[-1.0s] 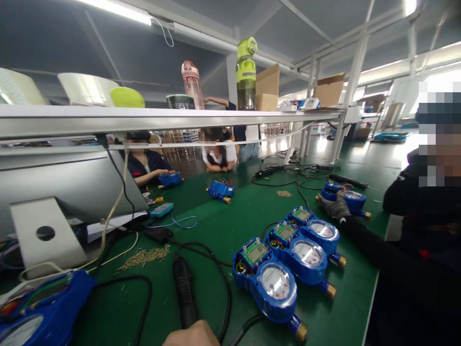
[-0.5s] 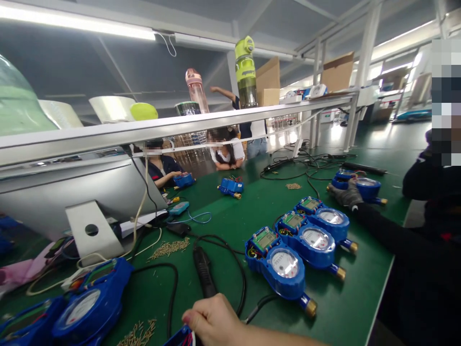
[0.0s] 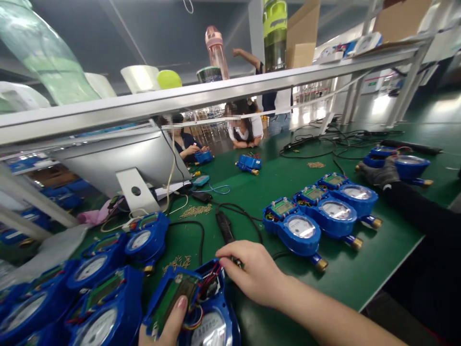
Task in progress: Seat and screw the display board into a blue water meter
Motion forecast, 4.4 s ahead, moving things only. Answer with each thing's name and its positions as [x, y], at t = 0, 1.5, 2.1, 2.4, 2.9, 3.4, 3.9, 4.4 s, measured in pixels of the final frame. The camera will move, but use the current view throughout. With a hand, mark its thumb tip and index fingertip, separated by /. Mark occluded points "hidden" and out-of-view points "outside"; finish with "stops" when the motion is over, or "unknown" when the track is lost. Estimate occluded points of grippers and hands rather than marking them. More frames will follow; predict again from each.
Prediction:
display board in blue holder: [171, 300] [162, 310] [167, 306] [169, 303] [169, 305] [168, 305] [168, 308] [166, 308]
green-handled cutting pliers: hidden [267, 284] [293, 298] [248, 300] [230, 306] [227, 308] [226, 309] [224, 311]
left hand: [182, 292]/[179, 291] [191, 302]/[189, 302] [192, 303]/[190, 306] [195, 301]/[194, 306] [197, 301]/[195, 293] [195, 304]/[194, 305] [195, 305]/[195, 306] [191, 305]/[192, 307]
right hand: [222, 262]/[215, 261] [276, 298]/[271, 265] [304, 307]/[291, 285] [262, 323]/[254, 283] [240, 320]/[232, 283] [236, 321]/[229, 284] [235, 321]/[227, 286] [236, 325]/[228, 288]

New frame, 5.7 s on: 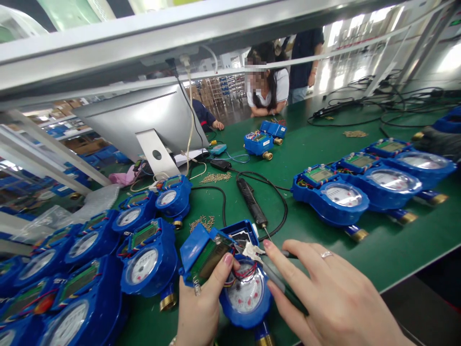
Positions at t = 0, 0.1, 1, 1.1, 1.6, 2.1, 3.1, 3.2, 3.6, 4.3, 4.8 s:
display board in blue holder: [204, 254] [204, 254] [202, 256] [200, 255] [197, 255] [199, 255] [199, 253] [199, 253] [197, 253] [193, 249] [197, 244]
green-handled cutting pliers: [265, 263] [265, 263] [268, 275] [269, 275] [260, 269] [258, 275] [264, 275] [262, 273] [256, 273] [303, 242] [324, 236]
left hand: [229, 255]/[229, 261] [228, 254]/[230, 263] [222, 257]/[225, 267] [222, 256]/[225, 267] [218, 258]/[224, 271] [220, 258]/[225, 269] [220, 256]/[224, 265] [219, 256]/[223, 260] [217, 259]/[221, 264] [204, 248]/[197, 232] [214, 240]/[218, 243]
right hand: [281, 280]/[266, 247] [280, 281]/[265, 248] [280, 283]/[263, 255] [279, 280]/[258, 257] [276, 274]/[255, 249] [279, 280]/[261, 250] [271, 282]/[254, 257] [268, 281]/[250, 262] [269, 287]/[253, 256] [304, 247]/[302, 226] [244, 264]/[238, 256]

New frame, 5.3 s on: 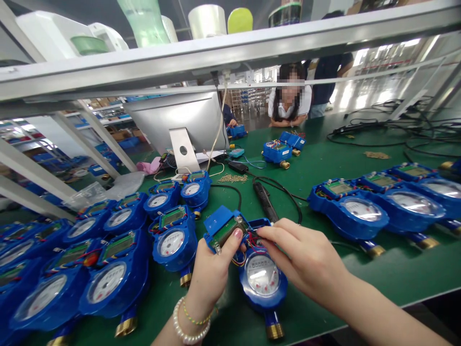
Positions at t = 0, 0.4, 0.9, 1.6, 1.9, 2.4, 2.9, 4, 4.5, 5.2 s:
display board in blue holder: [225, 229] [227, 236] [229, 236] [232, 234] [227, 228] [228, 225] [234, 228] [236, 232] [237, 234] [238, 237]
left hand: [241, 228]/[242, 239] [244, 239]/[242, 225] [237, 238]/[238, 224] [234, 238]/[235, 232] [230, 234]/[226, 224] [238, 221]/[238, 220] [246, 227]/[244, 232] [245, 225]/[246, 217] [246, 227]/[249, 218] [247, 227]/[252, 222]
right hand: [269, 241]/[260, 236] [262, 231]/[261, 238] [269, 225]/[266, 227] [247, 231]/[245, 231] [267, 223]/[261, 222] [267, 241]/[262, 237] [261, 238]/[263, 243] [268, 242]/[265, 242] stops

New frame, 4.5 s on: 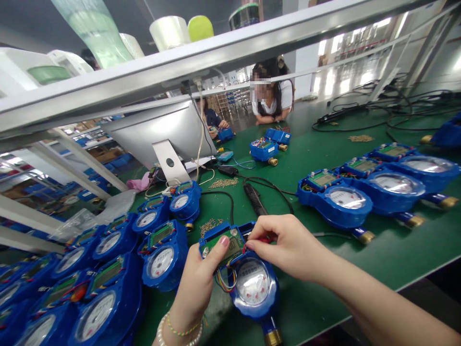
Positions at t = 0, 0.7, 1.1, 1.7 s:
left hand: [228, 236]/[233, 225] [228, 237]/[235, 229] [226, 239]/[230, 230] [239, 264]/[243, 249]
right hand: [249, 245]/[253, 248] [249, 248]/[251, 249] [251, 246]/[251, 247] [241, 247]/[234, 250]

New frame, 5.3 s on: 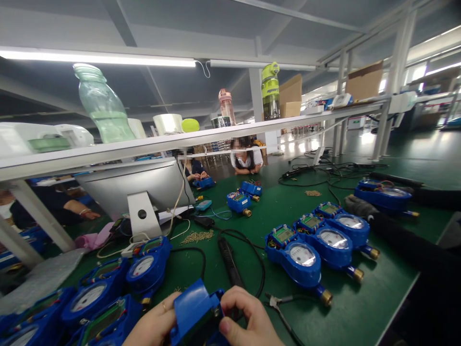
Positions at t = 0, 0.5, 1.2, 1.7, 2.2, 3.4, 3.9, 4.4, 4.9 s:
display board in blue holder: [197, 313] [198, 310] [203, 301] [200, 292] [194, 296] [194, 301] [197, 306] [200, 305] [190, 302]
right hand: [222, 327]/[220, 319] [221, 320]/[221, 316] [222, 305]/[225, 309] [215, 294]/[218, 301] [205, 313]/[205, 269] [186, 343]/[191, 275] [188, 332]/[190, 285] outside/[189, 284] [209, 324]/[205, 314]

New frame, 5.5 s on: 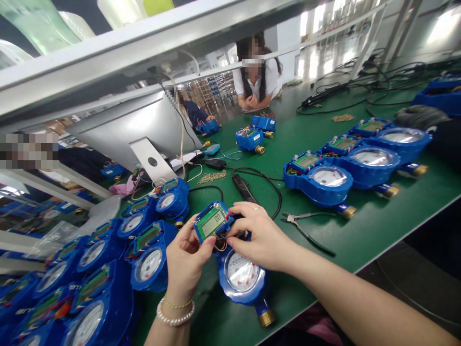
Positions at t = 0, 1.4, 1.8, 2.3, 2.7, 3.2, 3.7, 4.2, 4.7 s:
display board in blue holder: [213, 223] [212, 224] [213, 224] [214, 223] [215, 223] [215, 222] [220, 225] [228, 222] [229, 225]
left hand: [215, 235]/[202, 213] [214, 235]/[201, 215] [215, 235]/[201, 213] [217, 237]/[201, 214] [218, 236]/[202, 213] [217, 237]/[202, 214] [221, 238]/[207, 214] [228, 240]/[212, 206] [231, 240]/[217, 209]
right hand: [231, 241]/[227, 241] [222, 250]/[220, 249] [224, 245]/[225, 243] [228, 239]/[233, 238] [219, 247]/[224, 248] [225, 245]/[233, 252] [238, 238]/[232, 213] [233, 235]/[221, 206] [229, 243]/[214, 211]

